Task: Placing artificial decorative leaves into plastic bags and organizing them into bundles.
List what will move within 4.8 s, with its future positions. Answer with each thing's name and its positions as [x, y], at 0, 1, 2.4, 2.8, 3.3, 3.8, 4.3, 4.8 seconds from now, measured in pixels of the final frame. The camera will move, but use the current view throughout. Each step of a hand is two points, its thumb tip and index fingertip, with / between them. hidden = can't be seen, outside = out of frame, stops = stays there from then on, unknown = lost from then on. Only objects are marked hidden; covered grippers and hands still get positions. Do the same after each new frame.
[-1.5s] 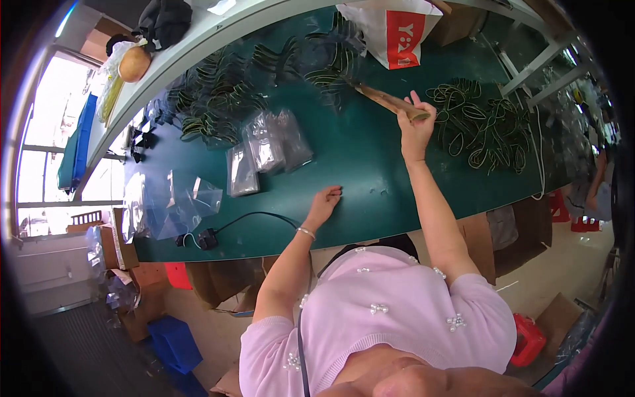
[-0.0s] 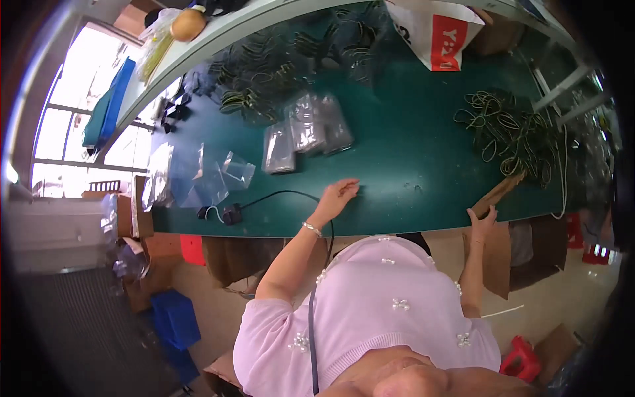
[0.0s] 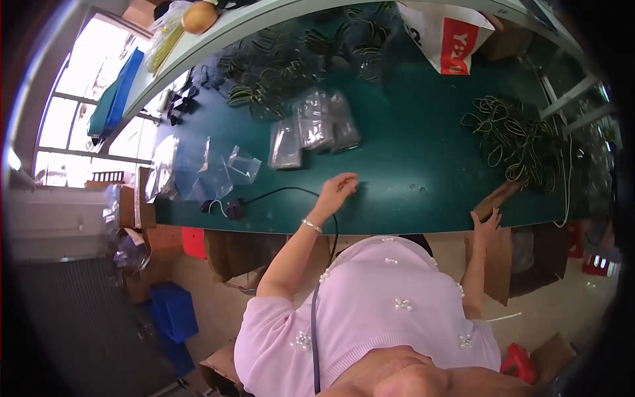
clear plastic bag: hidden hidden [398, 190] [390, 195] [378, 196] [378, 190] [381, 182] [379, 173]
green gold-edged ribbon bow: hidden hidden hidden [490, 116] [434, 182] [427, 181] stops
left hand: [353, 186]/[355, 178] [316, 112]/[319, 116] [400, 186]/[393, 188] [395, 183]/[397, 172] [379, 186]/[379, 171] [378, 181]/[378, 167] [386, 178]/[384, 164] [375, 194]/[376, 183]
right hand: [477, 212]/[496, 209] [499, 241]/[503, 237] [490, 127]/[483, 109] [491, 119]/[499, 105] [426, 175]/[433, 159] [396, 172]/[396, 169] [393, 165]/[397, 168] [389, 200]/[393, 192]

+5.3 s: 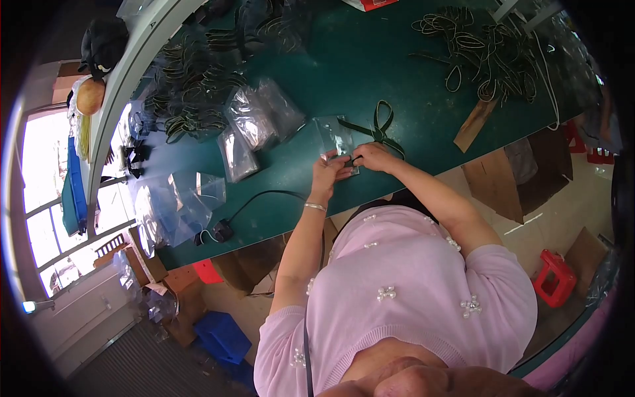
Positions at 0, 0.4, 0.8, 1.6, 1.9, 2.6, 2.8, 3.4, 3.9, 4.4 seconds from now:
clear plastic bag: [335, 144] [344, 140] [349, 141] [337, 152] [335, 153] [340, 149] stops
green gold-edged ribbon bow: hidden hidden hidden hidden hidden [479, 40] [484, 24] [423, 119] [411, 115] [386, 129]
left hand: [340, 164]/[338, 152] [347, 162]/[345, 152] [354, 153]/[346, 148] [326, 144]/[327, 145] [322, 144]/[323, 146] [341, 142]/[339, 141] [342, 141]/[340, 141] [338, 142]/[336, 137] [339, 142]/[333, 129] [341, 142]/[334, 127]
right hand: [355, 165]/[355, 160] [374, 138]/[372, 114] [377, 146]/[374, 123] [463, 29]/[465, 27] [477, 50]/[476, 36] [487, 46]/[487, 31] [487, 32]/[483, 10] [416, 105]/[421, 87] [379, 122]/[370, 110] [350, 132]/[345, 124]

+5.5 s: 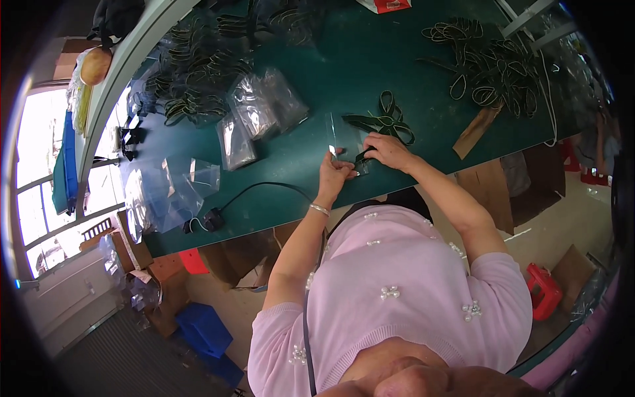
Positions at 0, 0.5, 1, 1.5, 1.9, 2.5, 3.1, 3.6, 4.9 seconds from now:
clear plastic bag: [347, 142] [348, 142] [349, 138] [347, 135] [349, 133] [351, 132] [355, 134] [355, 136] [375, 144]
left hand: [350, 167]/[341, 152] [351, 167]/[343, 152] [354, 166]/[346, 152] [353, 162]/[342, 153] [354, 159]/[343, 151] [358, 159]/[355, 150] [358, 156]/[354, 150] [356, 156]/[353, 150] [352, 122]/[335, 111]
right hand: [367, 158]/[369, 151] [366, 158]/[369, 151] [367, 159]/[369, 151] [368, 158]/[369, 151] [364, 155]/[367, 148] [362, 156]/[366, 150] [400, 163]/[406, 121] [399, 156]/[401, 116] [399, 147]/[401, 132]

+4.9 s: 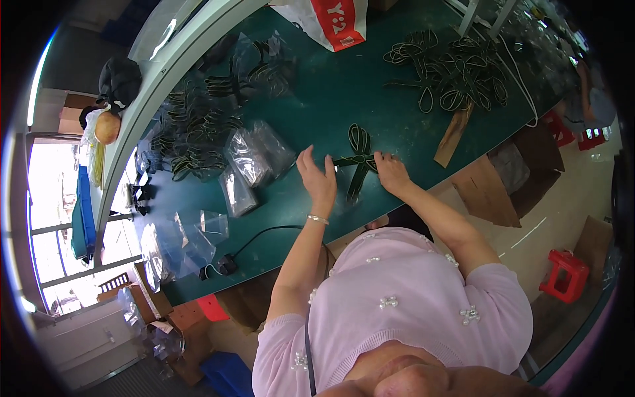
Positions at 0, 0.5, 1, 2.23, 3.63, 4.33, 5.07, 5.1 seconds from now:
clear plastic bag: [342, 184] [342, 184] [342, 184] [342, 184] [342, 184] [326, 179] stops
green gold-edged ribbon bow: hidden hidden hidden hidden [442, 78] [418, 147] [359, 156] [359, 157]
left hand: [331, 158]/[315, 151] [351, 135]/[347, 130] [344, 139]/[350, 133] [365, 137]/[361, 128] [305, 180]/[290, 174] [314, 167]/[310, 166] [317, 171]/[313, 162] [317, 170]/[313, 161]
right hand: [383, 171]/[381, 157] [379, 168]/[378, 159] [379, 175]/[375, 160] [373, 172]/[373, 161] [434, 70]/[434, 58] [398, 154]/[394, 141] [328, 164]/[323, 157] [328, 164]/[323, 156]

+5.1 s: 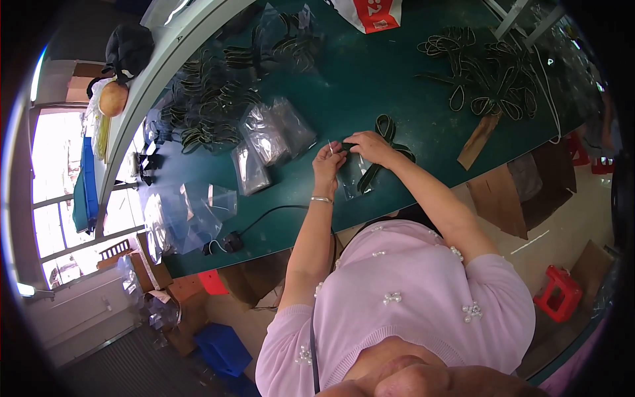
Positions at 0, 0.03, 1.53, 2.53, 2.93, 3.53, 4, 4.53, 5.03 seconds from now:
clear plastic bag: [350, 173] [350, 173] [346, 164] [346, 157] [349, 159] [349, 157] [349, 157] [349, 157] [351, 164]
green gold-edged ribbon bow: [457, 82] [457, 82] [457, 82] [457, 82] [457, 82] [458, 82] [453, 118] [449, 111] [381, 142]
left hand: [339, 156]/[335, 146] [339, 156]/[335, 146] [349, 193]/[344, 183] [361, 178]/[353, 173] [349, 173]/[338, 172] [327, 175]/[323, 173] [324, 174]/[320, 171] [327, 142]/[323, 141] [334, 141]/[329, 136]
right hand: [352, 151]/[347, 142] [352, 151]/[347, 142] [361, 184]/[364, 176] [399, 167]/[403, 142] [405, 160]/[415, 131] [446, 92]/[462, 79] [444, 130]/[459, 112] [441, 82]/[445, 79] [351, 141]/[345, 133]

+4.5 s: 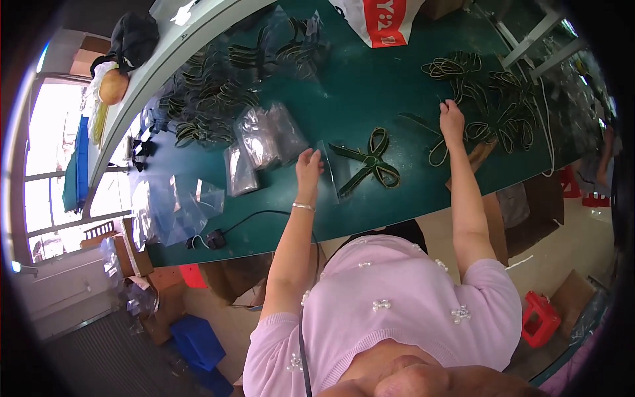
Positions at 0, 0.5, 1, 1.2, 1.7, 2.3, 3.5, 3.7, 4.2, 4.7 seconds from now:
green gold-edged ribbon bow: [443, 134] [371, 159] [370, 158] [373, 157] [369, 152] [375, 162] [379, 162] [386, 162] [375, 160] [371, 161]
left hand: [317, 152]/[313, 151] [324, 152]/[320, 147] [329, 154]/[323, 144] [333, 156]/[322, 142] [336, 197]/[332, 191] [336, 193]/[335, 187] [349, 171]/[341, 163] [391, 154]/[386, 149] [365, 155]/[358, 158] [351, 162]/[348, 163]
right hand: [439, 104]/[443, 101] [341, 155]/[336, 146] [338, 157]/[335, 151] [339, 154]/[340, 148] [348, 199]/[347, 188] [340, 198]/[341, 188] [387, 189]/[397, 175] [384, 190]/[394, 175] [382, 190]/[391, 178] [379, 194]/[392, 179]

